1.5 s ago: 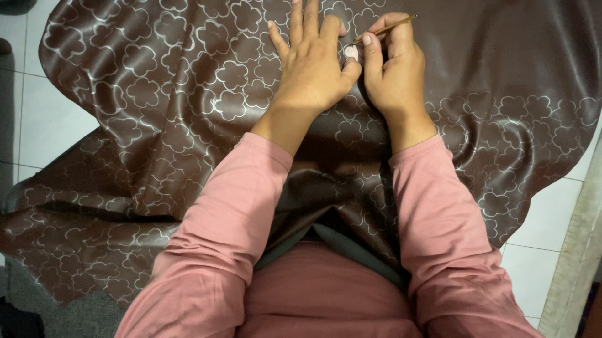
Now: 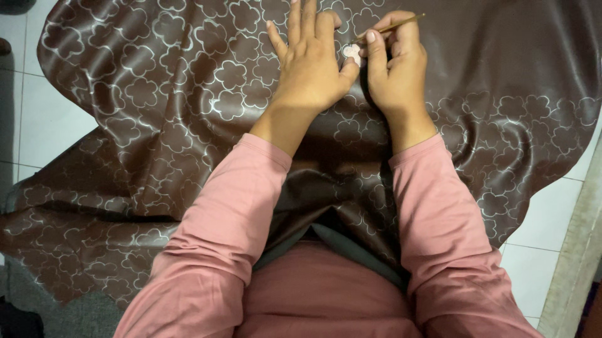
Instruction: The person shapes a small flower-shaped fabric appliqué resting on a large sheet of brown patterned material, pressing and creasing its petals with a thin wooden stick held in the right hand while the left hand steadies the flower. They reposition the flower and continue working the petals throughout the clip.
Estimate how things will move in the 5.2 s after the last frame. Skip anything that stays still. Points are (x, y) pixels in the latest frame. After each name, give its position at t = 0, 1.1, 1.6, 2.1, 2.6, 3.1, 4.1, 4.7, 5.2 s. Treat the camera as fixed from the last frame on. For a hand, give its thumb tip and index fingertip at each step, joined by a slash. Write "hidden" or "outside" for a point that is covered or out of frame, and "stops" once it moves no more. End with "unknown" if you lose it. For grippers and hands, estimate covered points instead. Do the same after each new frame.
small pale pink flower cutout: (351, 53) (351, 53) (351, 53) (351, 53) (361, 69) (344, 74) (350, 80) stops
thin golden stick: (388, 28) (380, 32) (376, 36) (375, 38) (420, 16) (422, 23) (441, 43) (419, 51) (385, 66)
left hand: (351, 60)/(335, 24) (348, 60)/(335, 40) (348, 59)/(320, 12) (351, 59)/(321, 13) (351, 80)/(352, 69) (366, 118)/(349, 71) (379, 145)/(353, 81) (366, 144)/(334, 80) (368, 153)/(345, 93)
right hand: (372, 31)/(380, 24) (368, 34)/(374, 30) (365, 37)/(370, 33) (369, 39)/(374, 36) (402, 13)/(411, 6) (408, 19)/(413, 14) (430, 39)/(436, 36) (398, 55)/(405, 47) (373, 68)/(380, 62)

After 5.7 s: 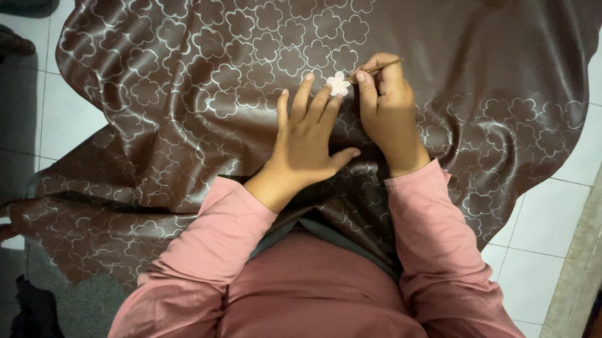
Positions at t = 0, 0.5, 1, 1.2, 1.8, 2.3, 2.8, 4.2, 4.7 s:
thin golden stick: (375, 69) (377, 69) (387, 66) (384, 66) (382, 67) (390, 65) (388, 70) hidden (381, 68)
left hand: (357, 154)/(336, 95) (355, 157)/(338, 96) (342, 134)/(331, 101) (346, 131)/(330, 90) (347, 131)/(330, 84) (347, 125)/(329, 73) (354, 135)/(342, 91) (319, 19)/outside (327, 95)/(312, 47)
right hand: (362, 72)/(367, 68) (363, 73)/(366, 67) (372, 68)/(377, 62) (369, 69)/(374, 61) (367, 70)/(371, 64) (376, 66)/(380, 60) (375, 70)/(381, 65) (457, 1)/outside (352, 85)/(372, 68)

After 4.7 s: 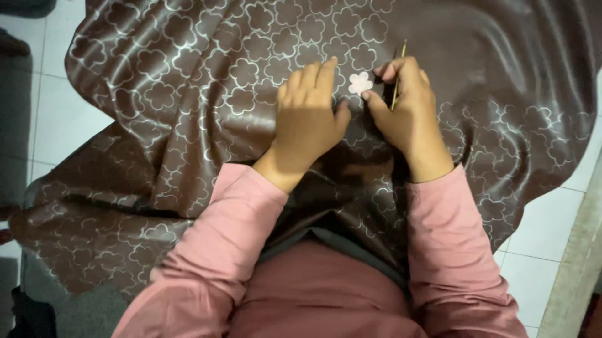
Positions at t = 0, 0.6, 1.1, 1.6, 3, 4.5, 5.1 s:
left hand: (343, 103)/(331, 55) (343, 108)/(343, 76) (343, 108)/(334, 73) (344, 110)/(346, 76) (345, 112)/(340, 80) stops
right hand: (367, 93)/(390, 77) (362, 94)/(377, 81) (379, 85)/(387, 81) (363, 94)/(379, 79) (355, 98)/(377, 84) (361, 99)/(380, 78) (361, 97)/(380, 76)

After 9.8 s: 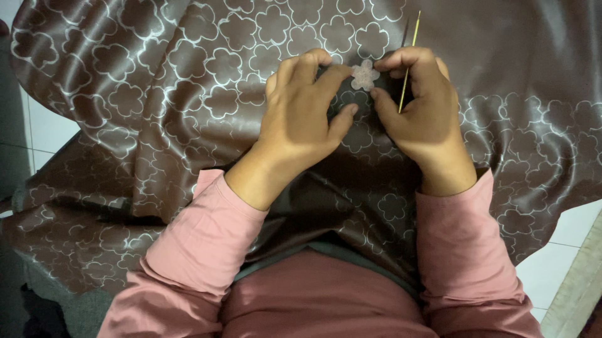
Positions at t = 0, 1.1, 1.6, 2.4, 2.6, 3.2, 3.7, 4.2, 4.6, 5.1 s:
small pale pink flower cutout: (364, 76) (367, 55) (369, 55) stops
thin golden stick: (409, 63) (411, 51) (409, 50) (436, 23) (416, 11) (418, 24) (405, 32) (397, 38) (400, 35) (406, 34)
left hand: (353, 112)/(350, 72) (350, 104)/(349, 73) (351, 104)/(349, 64) (380, 125)/(365, 71) (387, 126)/(366, 68) (406, 140)/(369, 70) (410, 140)/(370, 67) (407, 142)/(371, 68) stops
right hand: (373, 91)/(389, 67) (379, 73)/(392, 56) (377, 72)/(391, 54) (430, 24)/(408, 19) (394, 15)/(390, 12) (397, 28)/(410, 25) (388, 36)/(399, 32) (381, 43)/(391, 35) (385, 38)/(395, 33) (393, 37)/(403, 30)

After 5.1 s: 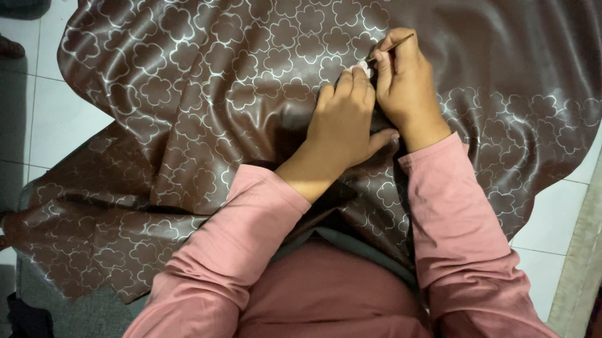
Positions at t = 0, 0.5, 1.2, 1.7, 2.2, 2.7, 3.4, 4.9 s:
thin golden stick: (390, 47) (395, 54) (397, 54) (394, 60) (391, 63) (387, 65) (385, 57) (375, 72)
left hand: (392, 136)/(364, 74) (357, 73)/(353, 63) (357, 65)/(354, 61) (355, 62)/(355, 60) (353, 62)/(355, 57) (353, 64)/(352, 57) (350, 63)/(355, 61) (350, 62)/(354, 63)
right hand: (380, 50)/(387, 43) (381, 57)/(390, 54) (386, 56)/(394, 50) (381, 64)/(390, 60) (380, 66)/(386, 61) (376, 71)/(382, 67) (373, 66)/(382, 61) (363, 73)/(366, 68)

